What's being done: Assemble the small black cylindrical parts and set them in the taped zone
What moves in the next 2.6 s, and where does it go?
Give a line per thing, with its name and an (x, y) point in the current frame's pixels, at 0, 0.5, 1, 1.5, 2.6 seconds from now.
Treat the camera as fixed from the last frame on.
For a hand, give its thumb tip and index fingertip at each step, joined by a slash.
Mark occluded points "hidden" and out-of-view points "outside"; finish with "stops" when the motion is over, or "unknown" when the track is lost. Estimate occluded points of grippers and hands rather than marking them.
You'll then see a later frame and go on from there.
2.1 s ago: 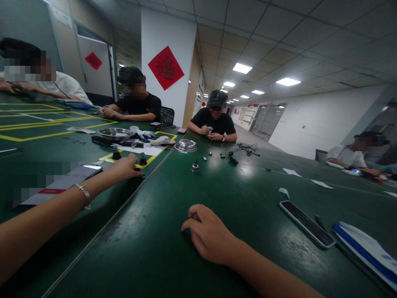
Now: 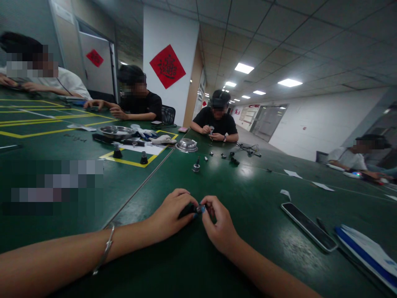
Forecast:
small black cylindrical part: (190, 210) (187, 217) stops
left hand: (192, 216)/(198, 209) (195, 230)/(196, 223) (195, 229)/(202, 221) (196, 231)/(202, 220) (196, 232)/(198, 223)
right hand: (205, 211)/(201, 208) (199, 226)/(191, 222) (198, 223)/(190, 214) (198, 221)/(190, 214) (197, 219)/(200, 220)

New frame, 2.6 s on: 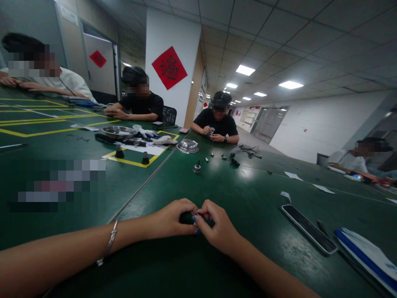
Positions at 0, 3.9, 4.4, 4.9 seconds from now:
small black cylindrical part: (188, 218) (134, 150) stops
right hand: (198, 220)/(201, 221) (195, 238)/(184, 228) unknown

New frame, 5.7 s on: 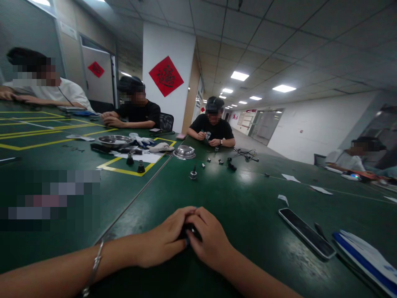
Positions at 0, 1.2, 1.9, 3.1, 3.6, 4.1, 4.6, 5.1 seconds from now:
small black cylindrical part: (188, 231) (178, 226) (178, 224) (184, 227) (127, 189) (116, 165) stops
left hand: (184, 240)/(199, 213) (184, 236)/(186, 227) (184, 233)/(192, 207) (183, 233)/(194, 224) (125, 192)/(136, 188) (120, 168)/(111, 152) (144, 167)/(138, 156) (141, 169)/(140, 173)
right hand: (192, 233)/(184, 225) (192, 226)/(187, 219) (190, 227)/(187, 220) (189, 226)/(191, 218) (192, 227)/(187, 211) (186, 240)/(176, 226) (185, 240)/(174, 228) (186, 244)/(173, 238)

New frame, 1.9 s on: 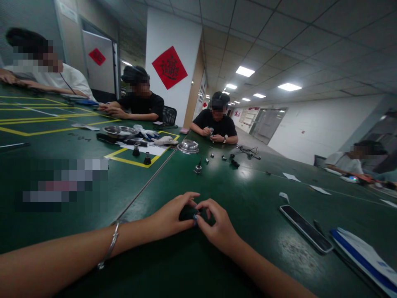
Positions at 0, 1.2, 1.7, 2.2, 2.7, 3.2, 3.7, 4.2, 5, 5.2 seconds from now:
small black cylindrical part: (148, 159) (148, 159) (148, 159) (148, 159) (146, 156) (148, 160) (146, 161) (159, 172) (192, 203) (196, 208)
small black cylindrical part: (190, 213) (195, 216) (138, 178) (126, 155) stops
small metal insert: hidden hidden hidden hidden hidden hidden hidden hidden (194, 199) (198, 207)
left hand: (193, 223)/(201, 199) (192, 223)/(203, 214) (136, 181)/(145, 178) (129, 158)/(120, 142) (152, 159)/(146, 147) (149, 160)/(147, 164) (151, 162)/(147, 161) unknown
right hand: (200, 217)/(196, 211) (198, 216)/(200, 209) (202, 217)/(197, 202) (197, 228)/(187, 215) (196, 228)/(185, 217) (196, 232)/(184, 226) (197, 236)/(183, 231) (197, 236)/(183, 234) (202, 227)/(198, 205) (204, 221)/(198, 204)

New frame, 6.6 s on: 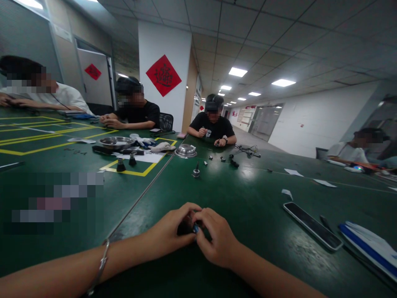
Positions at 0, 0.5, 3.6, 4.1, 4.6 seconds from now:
left hand: (195, 239)/(203, 216) (194, 236)/(203, 218) (158, 148)/(156, 145) (178, 173)/(175, 175) (165, 189)/(166, 185)

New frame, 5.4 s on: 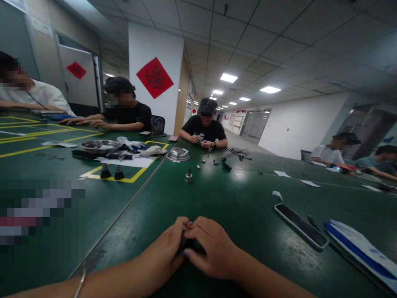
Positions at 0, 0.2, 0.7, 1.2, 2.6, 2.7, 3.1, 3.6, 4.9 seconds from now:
small black cylindrical part: (188, 243) (188, 243) (182, 241) (177, 246) hidden hidden (185, 242) (182, 241) (182, 237)
left hand: (184, 255)/(194, 232) (184, 257)/(197, 228) (188, 251)/(192, 237) (186, 252)/(198, 217) (179, 253)/(194, 210) (179, 252)/(194, 211) (188, 252)/(199, 237) (190, 247)/(200, 232) (190, 249)/(191, 243)
right hand: (189, 252)/(183, 240) (187, 253)/(183, 247) (191, 248)/(181, 234) (186, 252)/(176, 254) (183, 252)/(175, 251) (183, 252)/(175, 253) (198, 239)/(188, 239) (190, 236)/(184, 238) (191, 241)/(192, 247)

